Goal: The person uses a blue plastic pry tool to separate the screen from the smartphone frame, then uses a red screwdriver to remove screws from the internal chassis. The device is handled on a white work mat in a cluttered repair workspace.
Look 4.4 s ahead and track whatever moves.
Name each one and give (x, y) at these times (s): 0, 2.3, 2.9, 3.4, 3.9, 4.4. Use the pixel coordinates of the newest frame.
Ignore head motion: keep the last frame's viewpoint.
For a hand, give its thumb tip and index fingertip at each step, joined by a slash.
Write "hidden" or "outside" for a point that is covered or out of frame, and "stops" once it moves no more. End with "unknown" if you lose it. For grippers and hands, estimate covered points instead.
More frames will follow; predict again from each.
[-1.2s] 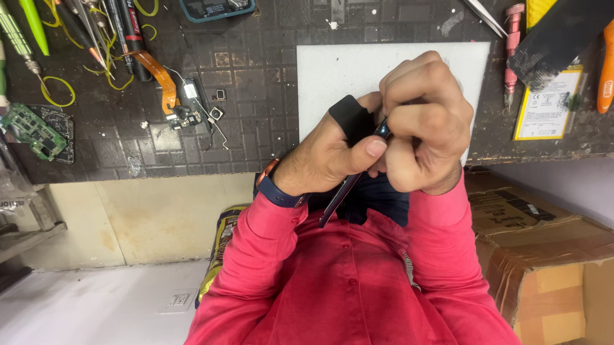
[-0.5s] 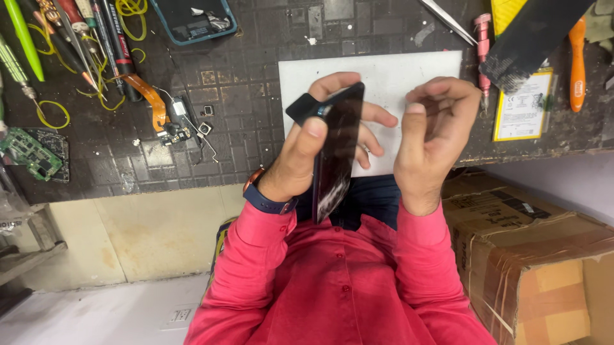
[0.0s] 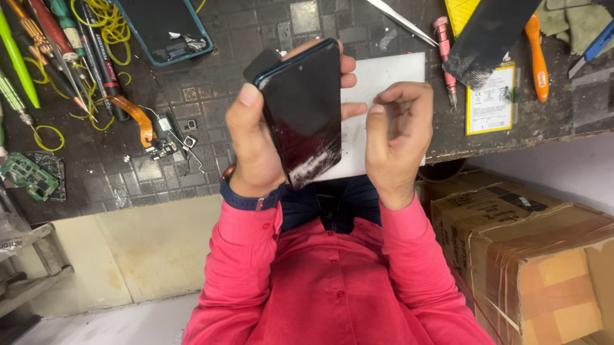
smartphone with cracked screen: (303, 113) (312, 127) stops
blue blade pry tool: (595, 46) hidden (485, 122) (486, 123) (482, 142) (480, 159)
thin black pry card: (261, 65) (284, 98) (284, 102) (281, 107) (284, 117) (282, 118)
left hand: (244, 90)/(323, 49) (250, 134)/(358, 98) (250, 138)/(360, 105) (253, 144)/(360, 108) (257, 141)/(357, 110) (258, 145)/(361, 113)
right hand: (379, 108)/(388, 102) (531, 100)/(556, 85) (389, 115)/(440, 108) (388, 112)/(440, 110) (374, 108)/(434, 108) (373, 113)/(434, 108)

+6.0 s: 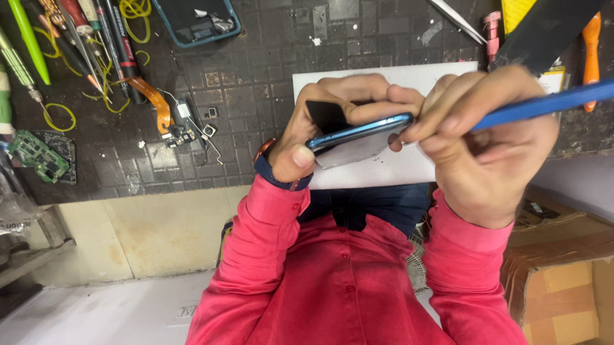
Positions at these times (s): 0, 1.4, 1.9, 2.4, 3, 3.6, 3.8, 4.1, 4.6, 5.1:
smartphone with cracked screen: (357, 141) (360, 143) (362, 148) (357, 149) (297, 95) (318, 145) (321, 152) (322, 141) (305, 149) (333, 163)
blue blade pry tool: (537, 107) (546, 187) (538, 135) (535, 80) (532, 160) (483, 274) (490, 287) (537, 290) (528, 282) (521, 264)
thin black pry card: (326, 116) (330, 123) (331, 128) (328, 127) hidden hidden hidden hidden hidden hidden
left hand: (301, 158)/(407, 110) (303, 161)/(403, 134) (309, 165)/(378, 151) (303, 169)/(382, 150) (209, 86)/(308, 37) (218, 91)/(306, 50) (223, 97)/(312, 63) (212, 106)/(302, 66) (180, 170)/(264, 84) (224, 124)/(321, 103)
right hand: (424, 130)/(455, 117) (439, 138)/(453, 138) (425, 127)/(459, 126) (415, 125)/(441, 108) (445, 156)/(439, 137) (371, 220)/(407, 180) (374, 231)/(409, 190) (457, 253)/(450, 201) (451, 258)/(472, 234) (450, 258)/(483, 237)

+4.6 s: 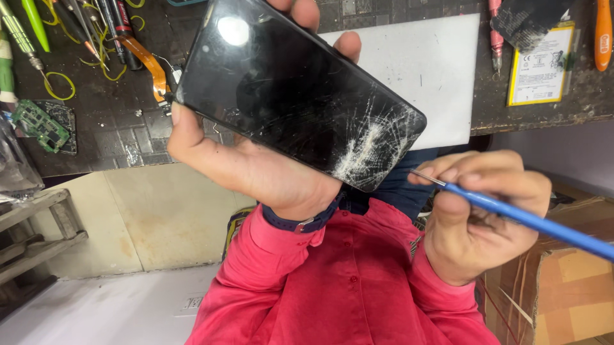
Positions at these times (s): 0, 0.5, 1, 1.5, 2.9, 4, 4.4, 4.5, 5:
smartphone with cracked screen: (296, 88) (324, 102) (326, 108) (327, 103) (330, 104) (330, 129) (326, 127) (326, 125) (332, 130)
blue blade pry tool: (528, 218) (519, 198) (520, 190) (514, 212) (466, 277) (431, 294) (504, 266) (503, 267) (464, 292)
left hand: (172, 102)/(254, 18) (216, 61)/(310, 34) (222, 54)/(318, 32) (230, 47)/(318, 28) (233, 46)/(313, 21) (232, 76)/(301, 45) (230, 71)/(299, 41) (230, 72)/(298, 41) (239, 68)/(307, 37)
right hand: (446, 198)/(470, 180) (445, 199)/(480, 178) (438, 198)/(465, 179) (416, 201)/(457, 187) (382, 208)/(424, 226) (404, 234)/(415, 234) (400, 211)/(445, 213) (404, 209)/(447, 212) (383, 204)/(417, 221)

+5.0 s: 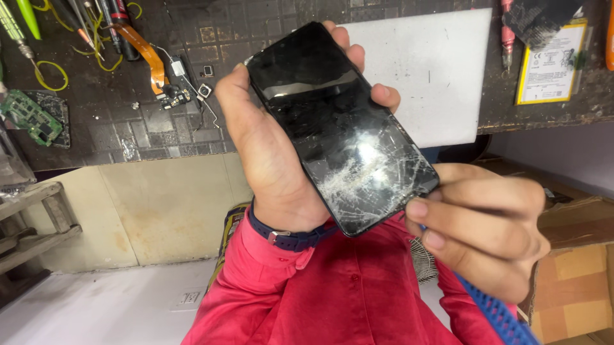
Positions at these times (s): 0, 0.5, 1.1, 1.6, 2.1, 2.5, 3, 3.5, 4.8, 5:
smartphone with cracked screen: (340, 127) (348, 126) (344, 131) (341, 126) (353, 129) (344, 132) (329, 150) (381, 62) (376, 44) (381, 43)
blue blade pry tool: (480, 299) (510, 289) (442, 293) (520, 264) (473, 299) (522, 276) (574, 101) outside outside outside
white foam work mat: (397, 79) (397, 79) (397, 79) (397, 79) (397, 79) (397, 79) (397, 79) (397, 79) (385, 83) (386, 89)
left hand: (242, 59)/(317, 27) (249, 62)/(322, 31) (242, 70)/(317, 47) (243, 64)/(317, 36) (258, 68)/(332, 42) (245, 63)/(326, 40) outside (457, 65)/outside (357, 103)/(352, 11) (354, 106)/(355, 19)
right hand: (393, 204)/(430, 224) (408, 205)/(452, 222) (431, 263)/(431, 251) (412, 197)/(445, 203) (395, 193)/(434, 223) (466, 184)/(521, 190) (544, 107)/(504, 124) (612, 82)/(585, 93) (435, 82)/(472, 58) (469, 76)/(514, 54)

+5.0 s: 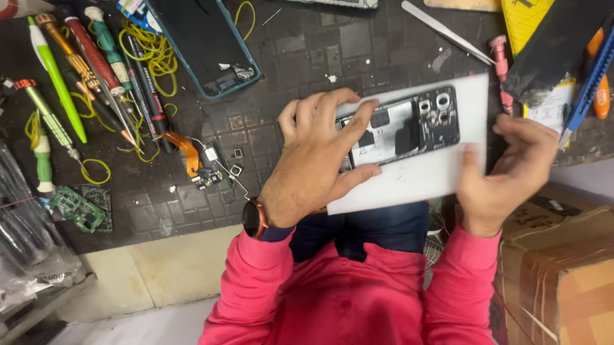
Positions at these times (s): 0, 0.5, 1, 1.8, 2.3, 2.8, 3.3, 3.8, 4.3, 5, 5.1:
smartphone with cracked screen: (395, 126) (402, 131) (402, 137) (409, 136) (405, 138) (403, 138) stops
red screwdriver: (502, 77) (503, 72) (525, 99) (481, 172) (466, 167) (460, 179) (569, 159) (496, 153) (502, 161) (499, 164) (492, 164)
white foam work mat: (403, 161) (408, 167) (408, 167) (412, 166) (408, 165) (405, 167) (411, 175) stops
left hand: (376, 175)/(372, 109) (386, 181)/(426, 146) (417, 192)/(412, 143) (403, 176)/(411, 90) (400, 177)/(416, 91) (393, 210)/(407, 109) (409, 182)/(401, 110) (405, 174)/(400, 112) stops
right hand: (471, 142)/(508, 127) (506, 111)/(519, 106) (543, 123)/(541, 128) (448, 197)/(493, 167) (430, 203)/(479, 167) (449, 191)/(482, 173) (541, 173)/(535, 160) (472, 155)/(560, 156) (472, 155)/(570, 171) (466, 158)/(554, 172) (464, 164)/(545, 177)

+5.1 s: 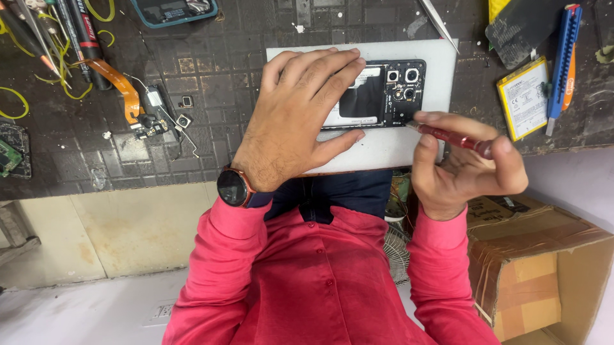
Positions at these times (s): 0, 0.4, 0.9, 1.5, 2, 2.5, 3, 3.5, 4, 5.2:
red screwdriver: (455, 138) (450, 135) (451, 135) (452, 134) (438, 131) (439, 131) (451, 139) (455, 132) (475, 141) (490, 108)
left hand: (359, 137)/(359, 62) (360, 136)/(360, 63) (357, 136)/(356, 62) (357, 137)/(355, 63) (358, 137)/(357, 63) (352, 175)/(358, 70) (359, 160)/(356, 55) (361, 144)/(340, 62) (368, 147)/(354, 78) (367, 21)/outside
right hand: (425, 130)/(501, 141) (433, 125)/(494, 133) (446, 126)/(472, 128) (446, 138)/(457, 121) (446, 138)/(446, 117) (449, 139)/(450, 116) (449, 138)/(455, 112) (456, 134)/(469, 113) (473, 140)/(502, 131) (456, 116)/(549, 100)

